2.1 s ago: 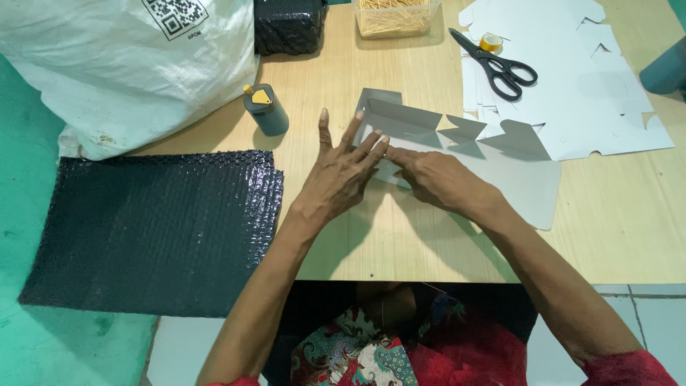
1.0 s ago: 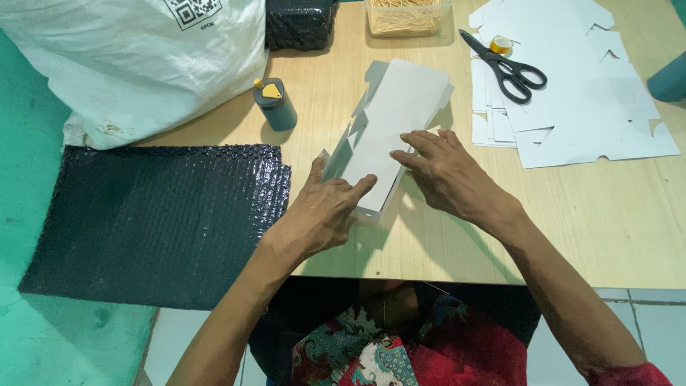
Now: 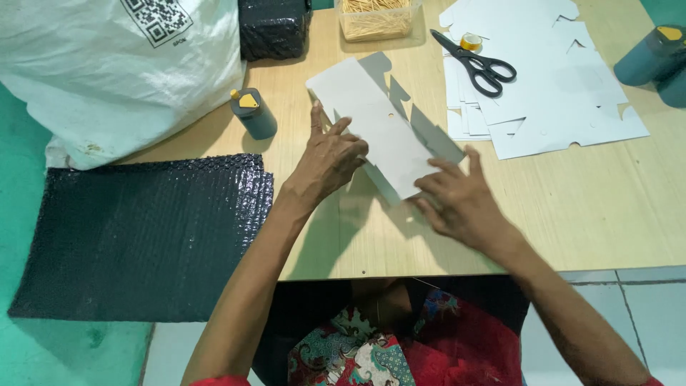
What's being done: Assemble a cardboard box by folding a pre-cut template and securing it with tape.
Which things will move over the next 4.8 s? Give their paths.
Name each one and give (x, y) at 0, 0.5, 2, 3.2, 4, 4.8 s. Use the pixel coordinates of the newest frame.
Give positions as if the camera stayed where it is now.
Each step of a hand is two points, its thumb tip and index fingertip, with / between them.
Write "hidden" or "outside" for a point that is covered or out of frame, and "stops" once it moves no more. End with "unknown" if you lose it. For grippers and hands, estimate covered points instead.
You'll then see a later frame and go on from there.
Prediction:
white cardboard box template: (384, 129) (370, 140) (365, 143) (362, 149) (357, 147) (367, 143)
left hand: (362, 163)/(363, 157) (385, 168)/(387, 164) (402, 167)/(399, 171) (405, 178)/(416, 162) (426, 191)/(425, 156) (422, 213)/(418, 173)
right hand: (414, 202)/(414, 188) (472, 182)/(444, 159) (434, 176)/(438, 175) (432, 186)/(418, 156) (428, 133)/(414, 114) (423, 142)/(406, 121)

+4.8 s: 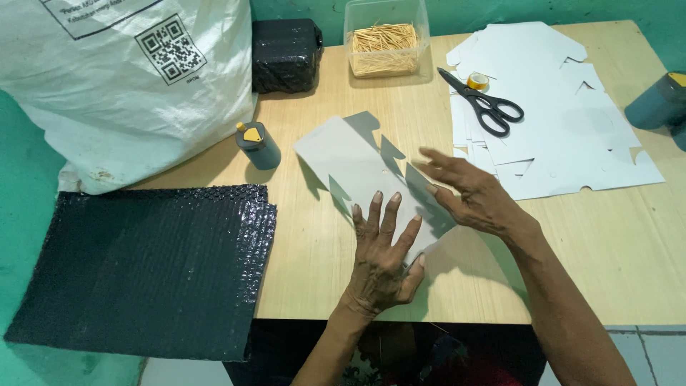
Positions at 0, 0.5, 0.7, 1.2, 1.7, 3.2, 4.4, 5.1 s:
white cardboard box template: (370, 182) (387, 161) (385, 163) (387, 155) (380, 141) (401, 139) (386, 136) (379, 136)
left hand: (425, 256)/(421, 215) (345, 228)/(343, 185) (342, 215)/(322, 175) (338, 183)/(319, 152) (363, 205)/(370, 190) (343, 172)/(345, 172) (344, 171)/(347, 175) (340, 171)/(343, 184)
right hand: (427, 184)/(411, 162) (410, 233)/(393, 183) (395, 248)/(382, 180) (386, 231)/(381, 168) (421, 184)/(417, 168) (396, 180)/(386, 176) (374, 168)/(363, 167) (378, 168)/(364, 169)

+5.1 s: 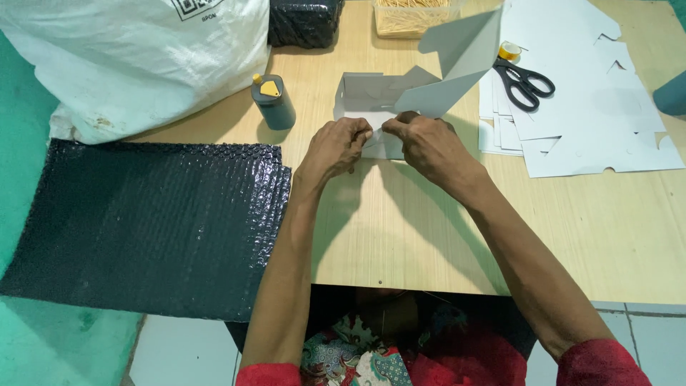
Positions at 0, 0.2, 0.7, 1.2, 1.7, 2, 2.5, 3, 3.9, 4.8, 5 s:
white cardboard box template: (409, 99) (411, 100) (411, 99) (412, 97) (418, 96) (412, 95) (411, 88) (403, 90) (401, 92) (442, 102) (440, 97)
left hand: (364, 134)/(367, 148) (365, 133)/(365, 146) (362, 133)/(371, 135) (365, 134)/(378, 134) (356, 136)/(357, 145) (362, 131)/(375, 129) (382, 134)/(385, 137) (369, 130)/(379, 132) (372, 127)/(378, 122) (395, 140)/(407, 134) (396, 140)/(407, 129)
right hand: (402, 135)/(387, 134) (401, 130)/(385, 133) (405, 130)/(390, 130) (404, 140)/(388, 125) (415, 137)/(400, 129) (413, 138)/(389, 132) (405, 130)/(393, 115) (404, 142)/(426, 134) (411, 140)/(416, 137) (448, 137)/(432, 139) (448, 131)/(433, 135)

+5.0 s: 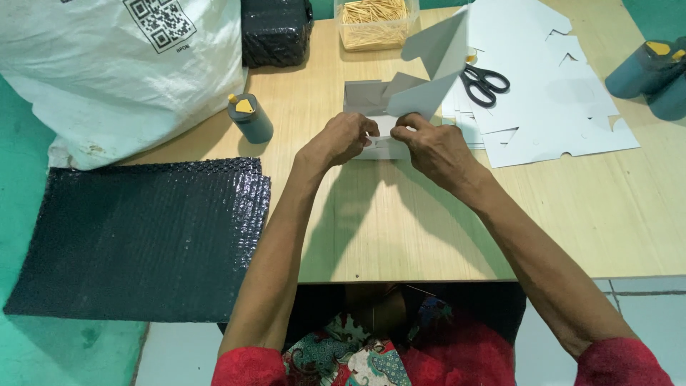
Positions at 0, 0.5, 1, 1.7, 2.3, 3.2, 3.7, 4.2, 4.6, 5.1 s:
white cardboard box template: (402, 102) (406, 105) (400, 102) (396, 101) (387, 99) (389, 98) (391, 97) (387, 97) (383, 93) (375, 99)
left hand: (367, 144)/(378, 133) (365, 139)/(370, 140) (363, 131)/(359, 140) (358, 142)/(372, 136) (376, 140)/(374, 136) (352, 146)/(369, 137) (376, 140)/(382, 127) (369, 145)/(377, 134) (355, 152)/(360, 144) (340, 168)/(352, 148)
right hand: (412, 132)/(398, 137) (411, 135)/(393, 137) (411, 141)/(394, 137) (404, 136)/(383, 133) (399, 135)/(386, 130) (400, 155)/(377, 135) (407, 147)/(391, 128) (399, 152)/(385, 137) (403, 143)/(389, 129) (400, 167)/(400, 157)

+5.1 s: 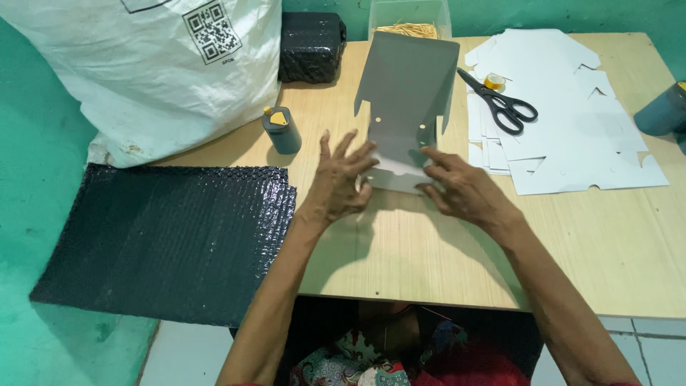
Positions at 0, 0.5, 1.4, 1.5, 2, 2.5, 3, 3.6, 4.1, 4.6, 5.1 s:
white cardboard box template: (405, 120) (416, 122) (407, 114) (406, 111) (400, 125) (386, 142) (376, 144) (390, 135) stops
left hand: (366, 185)/(379, 166) (429, 191)/(423, 177) (388, 164)/(402, 136) (384, 164)/(405, 122) (397, 178)/(422, 149) (385, 168)/(373, 149) (376, 171)/(375, 173) (383, 181)/(387, 172) (389, 176)/(390, 174) (390, 180)/(395, 175) (385, 183)/(401, 166)
right hand: (425, 188)/(425, 178) (424, 194)/(428, 157) (429, 166)/(427, 161) (425, 165)/(427, 162) (432, 175)/(434, 174) (419, 177)/(428, 177) (417, 168)/(429, 185) (413, 170)/(425, 184) (419, 173)/(420, 174) (411, 175)/(408, 172) (423, 189)/(409, 159)

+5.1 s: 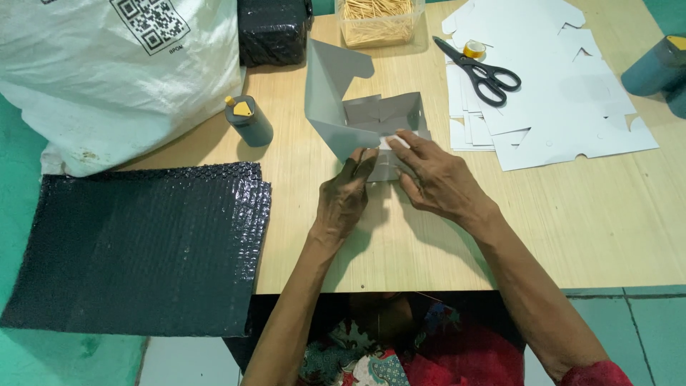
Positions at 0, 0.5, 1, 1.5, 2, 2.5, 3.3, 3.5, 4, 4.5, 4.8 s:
white cardboard box template: (364, 118) (371, 113) (378, 114) (385, 112) (388, 109) (393, 107) (391, 111) (391, 113) (392, 111) (391, 115) (397, 117)
left hand: (363, 171)/(378, 151) (374, 176)/(374, 167) (379, 177)/(375, 165) (376, 182)/(376, 172) (378, 176)/(355, 161) (350, 157)/(346, 129) (367, 170)/(361, 136) (355, 166)/(355, 136) (358, 165)/(361, 136) (378, 185)/(345, 136) (378, 188)/(343, 134)
right hand: (403, 174)/(385, 143) (399, 168)/(388, 153) (392, 173)/(382, 152) (385, 157)/(388, 155) (390, 157)/(380, 138) (375, 177)/(362, 151) (380, 172)/(366, 156) (376, 150)/(373, 139) (370, 151)/(373, 167) (369, 150)/(368, 158) (363, 138)/(369, 157)

